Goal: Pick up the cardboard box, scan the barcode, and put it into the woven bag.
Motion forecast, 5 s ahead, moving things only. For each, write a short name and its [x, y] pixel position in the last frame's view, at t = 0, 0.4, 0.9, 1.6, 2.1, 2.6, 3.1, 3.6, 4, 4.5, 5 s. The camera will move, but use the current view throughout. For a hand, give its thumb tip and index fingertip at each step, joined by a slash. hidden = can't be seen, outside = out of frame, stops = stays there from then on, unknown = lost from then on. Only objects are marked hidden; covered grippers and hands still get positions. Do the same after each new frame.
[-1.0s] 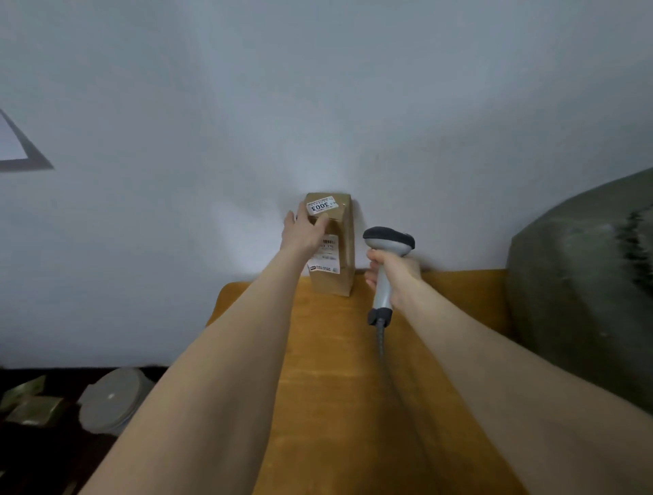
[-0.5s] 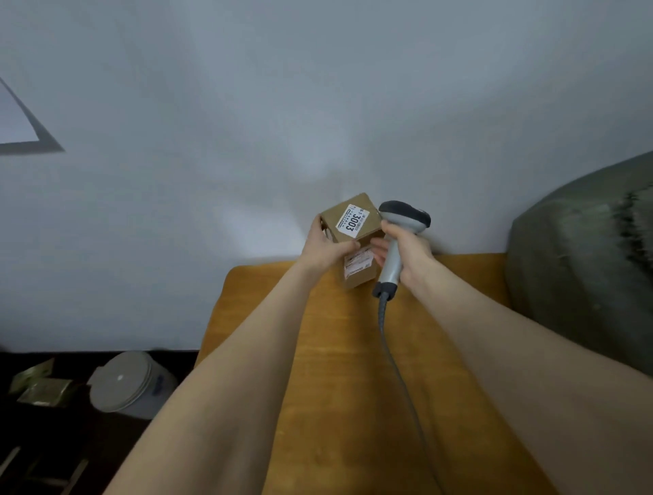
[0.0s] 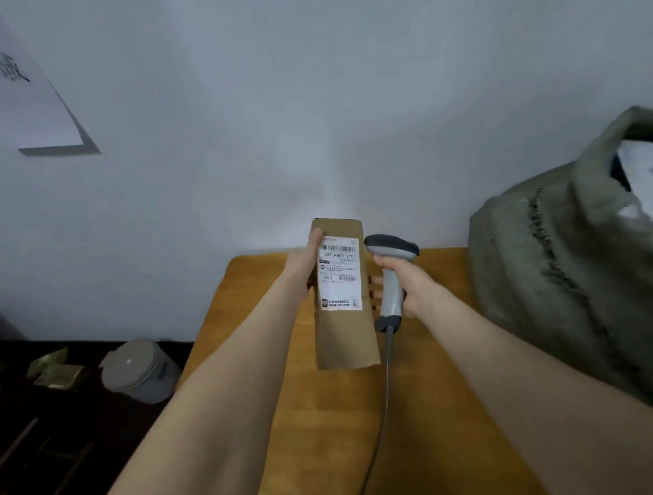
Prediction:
long cardboard box with white shipping label: [343, 292] [404, 400] [383, 444] [420, 442] [421, 441] outside hidden outside outside stops
grey corded barcode scanner: [392, 276] [458, 353] [492, 464] [571, 487] [561, 481] outside hidden outside outside outside outside
green woven bag: [571, 260] [571, 260] [571, 260] [571, 260] [571, 260] [571, 260] outside outside outside outside outside
left hand: [327, 234]/[330, 257] [384, 386]/[356, 342] [363, 416]/[336, 381] [396, 404]/[357, 370] [394, 403]/[358, 366] [600, 168]/[547, 176] outside outside outside outside outside
right hand: [369, 260]/[372, 268] [430, 334]/[428, 342] [452, 463]/[455, 464] [526, 479]/[516, 467] [514, 475]/[507, 461] unknown

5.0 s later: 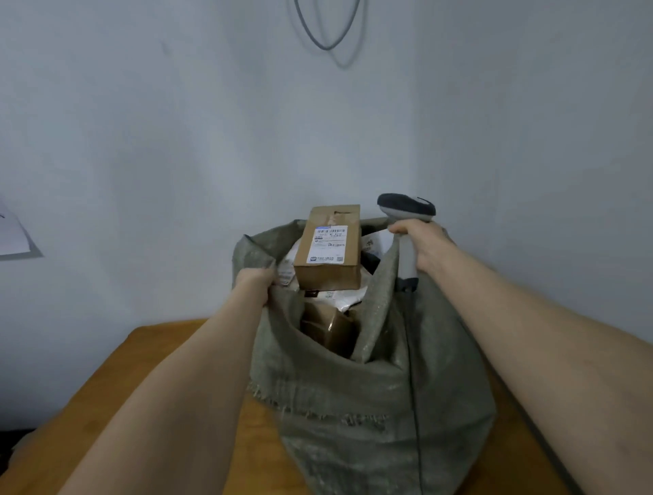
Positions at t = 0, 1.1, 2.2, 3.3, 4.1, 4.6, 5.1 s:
grey corded barcode scanner: [407, 235] [422, 253] [399, 178] [353, 220] [180, 366] [232, 486] [243, 480]
green woven bag: [365, 367] [366, 351] [354, 319] [359, 359] [372, 351] stops
left hand: [280, 275]/[267, 280] [298, 242]/[293, 247] [273, 174]/[273, 180] [282, 225]/[283, 224] [140, 358]/[153, 355] [172, 432]/[175, 435] [191, 436]/[193, 436]
right hand: [386, 233]/[394, 228] [400, 249]/[419, 250] [382, 177]/[390, 174] [329, 213]/[337, 223] [161, 371]/[173, 361] [222, 482]/[223, 488] [228, 469]/[240, 476]

